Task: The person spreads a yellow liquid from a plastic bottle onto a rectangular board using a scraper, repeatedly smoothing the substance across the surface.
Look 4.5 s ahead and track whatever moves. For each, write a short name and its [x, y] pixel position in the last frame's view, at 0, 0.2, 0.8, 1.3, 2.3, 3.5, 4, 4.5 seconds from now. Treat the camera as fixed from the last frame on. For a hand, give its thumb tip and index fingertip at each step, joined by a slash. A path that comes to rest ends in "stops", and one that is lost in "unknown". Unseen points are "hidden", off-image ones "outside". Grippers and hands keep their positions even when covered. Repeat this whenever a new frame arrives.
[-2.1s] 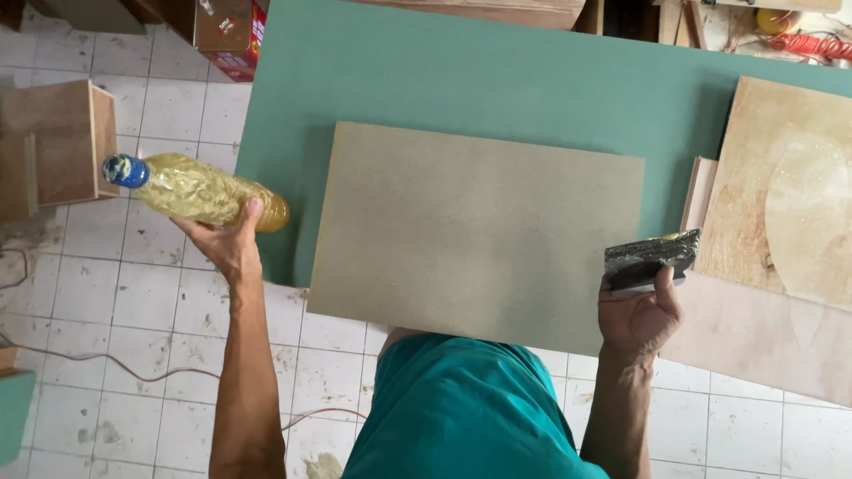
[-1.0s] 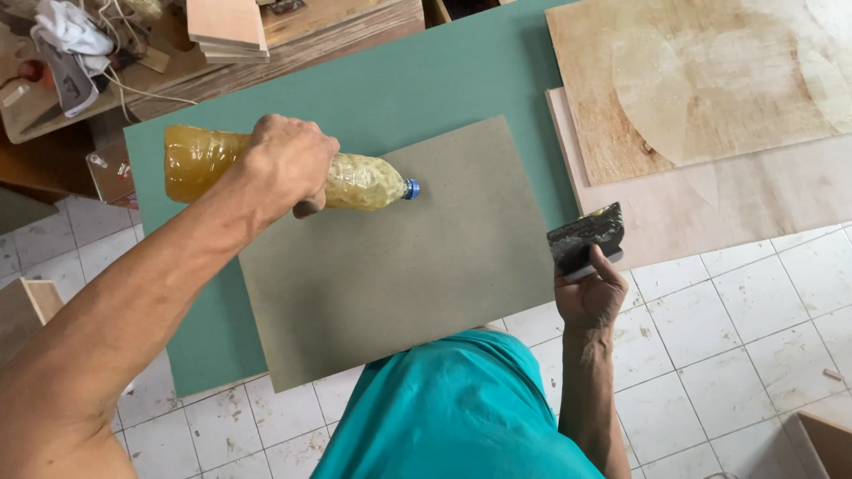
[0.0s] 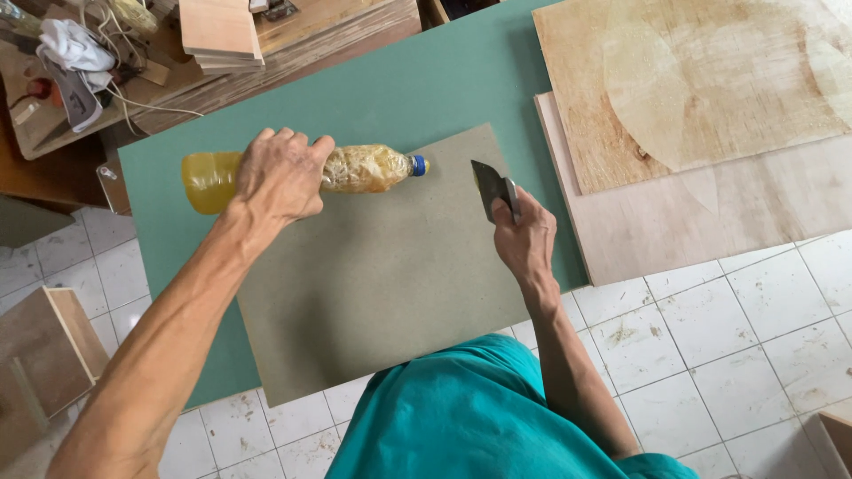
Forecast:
plastic bottle of yellow liquid with blue cap: [304, 174] [316, 190] [255, 200] [91, 332] [145, 317] [143, 268] [152, 269] [156, 268]
black scraper: [495, 192] [462, 179] [455, 194] [422, 189] [400, 164] [272, 186] [263, 219] [259, 219]
left hand: [303, 182]/[314, 161] [308, 205]/[321, 183] [305, 223]/[272, 188] [146, 306]/[94, 315] [217, 301]/[144, 310] [181, 283]/[127, 277] stops
right hand: [498, 205]/[499, 215] [478, 196]/[465, 179] [463, 202]/[462, 199] [430, 195]/[437, 200] [396, 179]/[404, 180] [278, 203]/[288, 211] [265, 235]/[275, 242] [262, 239]/[268, 230]

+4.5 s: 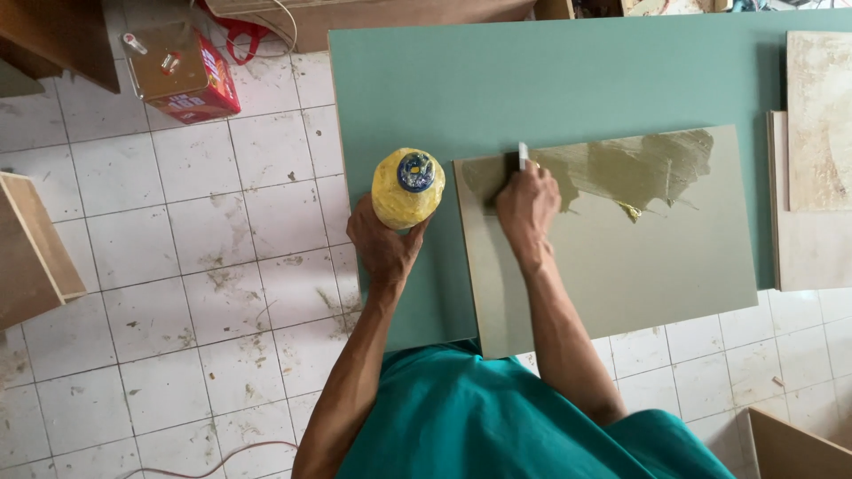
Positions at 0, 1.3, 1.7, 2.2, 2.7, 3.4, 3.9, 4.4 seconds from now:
plastic bottle of yellow liquid with blue cap: [407, 189] [385, 197] [373, 201] [375, 201] [374, 193] [377, 197] [369, 193] [368, 193]
black scraper: [518, 161] [728, 177] [733, 86] [730, 148] [734, 154] [745, 137] [668, 131] [628, 185]
right hand: [518, 183]/[519, 175] [732, 194]/[732, 191] [734, 101]/[742, 100] [733, 159]/[729, 170] [733, 159]/[722, 166] [749, 150]/[739, 156] [666, 138]/[658, 146] [639, 200]/[629, 186]

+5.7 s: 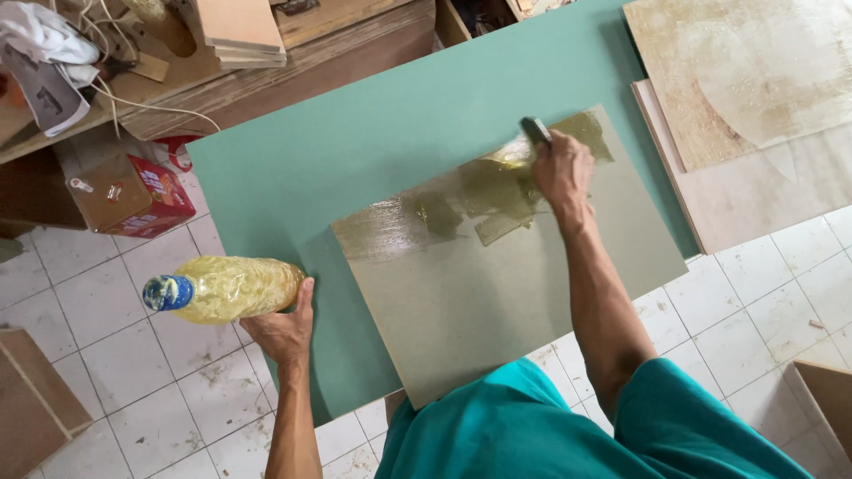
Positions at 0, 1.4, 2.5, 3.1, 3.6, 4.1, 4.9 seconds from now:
plastic bottle of yellow liquid with blue cap: [229, 289] [251, 282] [250, 279] [229, 293] [227, 296] [238, 286] [254, 297]
black scraper: [535, 134] [409, 173] [359, 208] [565, 115] [588, 119] [427, 182] [437, 222]
left hand: [312, 281]/[237, 283] [308, 287]/[245, 284] [306, 286]/[244, 282] [306, 279]/[232, 281] [305, 279]/[241, 279] [303, 284]/[245, 284] [307, 309]/[240, 303]
right hand: [545, 148]/[536, 148] [409, 181]/[414, 186] [357, 217]/[359, 223] [583, 130]/[568, 129] [598, 138]/[601, 124] [430, 203]/[431, 201] [450, 241]/[446, 240]

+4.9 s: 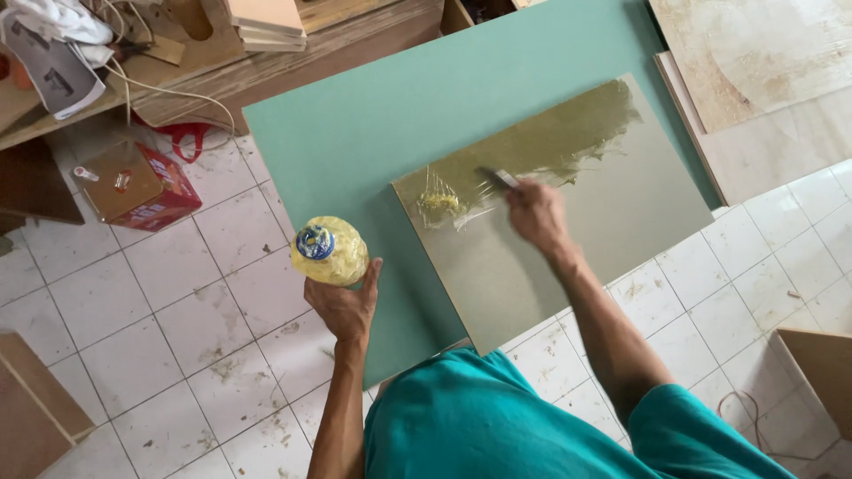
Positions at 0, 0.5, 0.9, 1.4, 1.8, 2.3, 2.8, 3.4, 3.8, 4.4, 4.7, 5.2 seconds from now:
plastic bottle of yellow liquid with blue cap: [330, 251] [329, 262] [340, 249] [347, 248] [349, 248] [352, 246] [348, 241] [345, 249] [344, 257] [348, 254] [350, 251] [337, 245]
black scraper: [499, 180] [577, 136] [403, 241] [425, 189] [458, 168] [428, 210] [418, 188] [465, 283] [463, 319] [423, 207] [463, 289] [501, 334]
left hand: [379, 264]/[318, 257] [379, 269]/[309, 263] [381, 264]/[316, 257] [378, 262]/[320, 259] [378, 262]/[319, 259] [381, 263]/[323, 259] [383, 262]/[325, 259] [394, 278]/[339, 281] [403, 287]/[344, 291] stops
right hand: [512, 196]/[507, 196] [581, 149]/[583, 154] [410, 251]/[415, 255] [436, 209]/[430, 189] [466, 182]/[464, 180] [454, 217]/[431, 203] [434, 196]/[407, 183] [495, 281]/[463, 283] [477, 324]/[463, 317] [448, 213]/[424, 203] [485, 287]/[460, 286] [513, 341]/[500, 332]

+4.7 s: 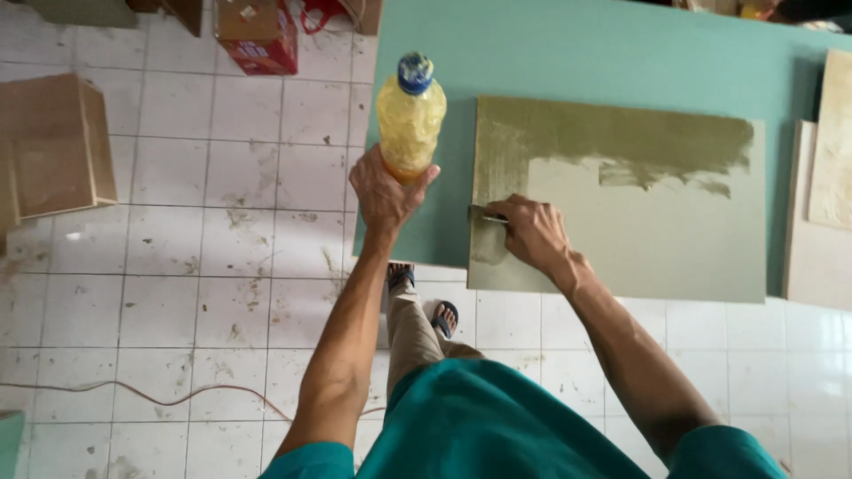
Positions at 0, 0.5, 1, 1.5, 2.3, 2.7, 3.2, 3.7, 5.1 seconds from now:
black scraper: [489, 216] [502, 266] [491, 256] [522, 248] [556, 139] [559, 152] [533, 191] [532, 155] [550, 154]
left hand: [439, 173]/[385, 146] [436, 174]/[384, 148] [437, 174]/[386, 147] [437, 174]/[386, 149] [437, 174]/[387, 144] [349, 127]/[335, 92] [415, 169]/[377, 127] [440, 168]/[389, 141] [438, 170]/[389, 144]
right hand: [510, 224]/[488, 212] [510, 277]/[502, 264] [510, 262]/[490, 253] [526, 257]/[524, 260] [579, 157]/[562, 141] [579, 162]/[562, 150] [552, 199]/[533, 192] [560, 171]/[534, 160] [552, 184]/[553, 176]

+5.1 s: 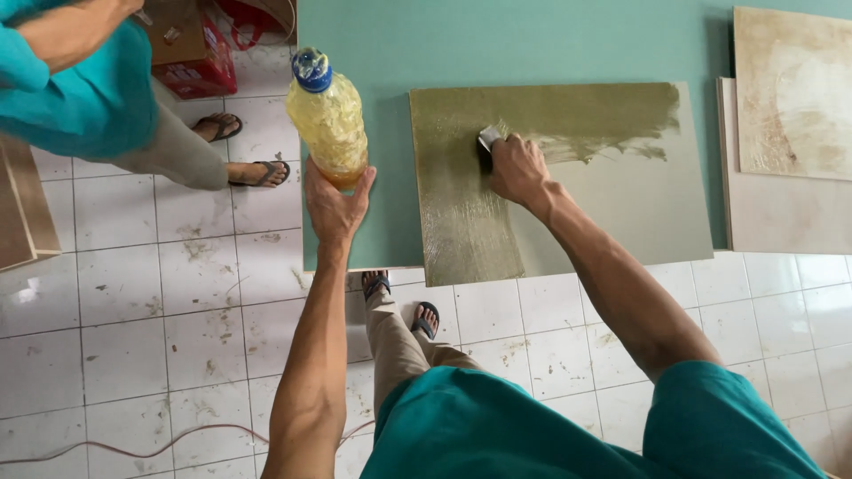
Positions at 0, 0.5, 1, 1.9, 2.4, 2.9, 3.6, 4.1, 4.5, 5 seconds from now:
plastic bottle of yellow liquid with blue cap: [329, 122] [326, 121] [326, 119] [339, 129] [331, 115] [330, 117] [338, 185] [326, 185] [316, 195] [320, 187]
black scraper: [489, 141] [508, 191] [520, 305] [427, 98] [431, 233] [421, 271] [430, 118] [454, 142] [482, 112] [479, 169]
left hand: [373, 170]/[320, 150] [375, 169]/[322, 148] [374, 172]/[322, 152] [377, 173]/[318, 150] [373, 169]/[313, 142] [370, 152]/[307, 135] [371, 196]/[312, 176] [377, 193]/[314, 180] [371, 196]/[306, 191] [377, 191]/[312, 190]
right hand: [494, 171]/[495, 163] [534, 196]/[501, 186] [537, 311]/[523, 307] [453, 107]/[422, 95] [446, 228]/[420, 231] [449, 268]/[424, 270] [458, 135]/[425, 118] [489, 147]/[453, 144] [502, 118]/[467, 119] [504, 174]/[489, 174]

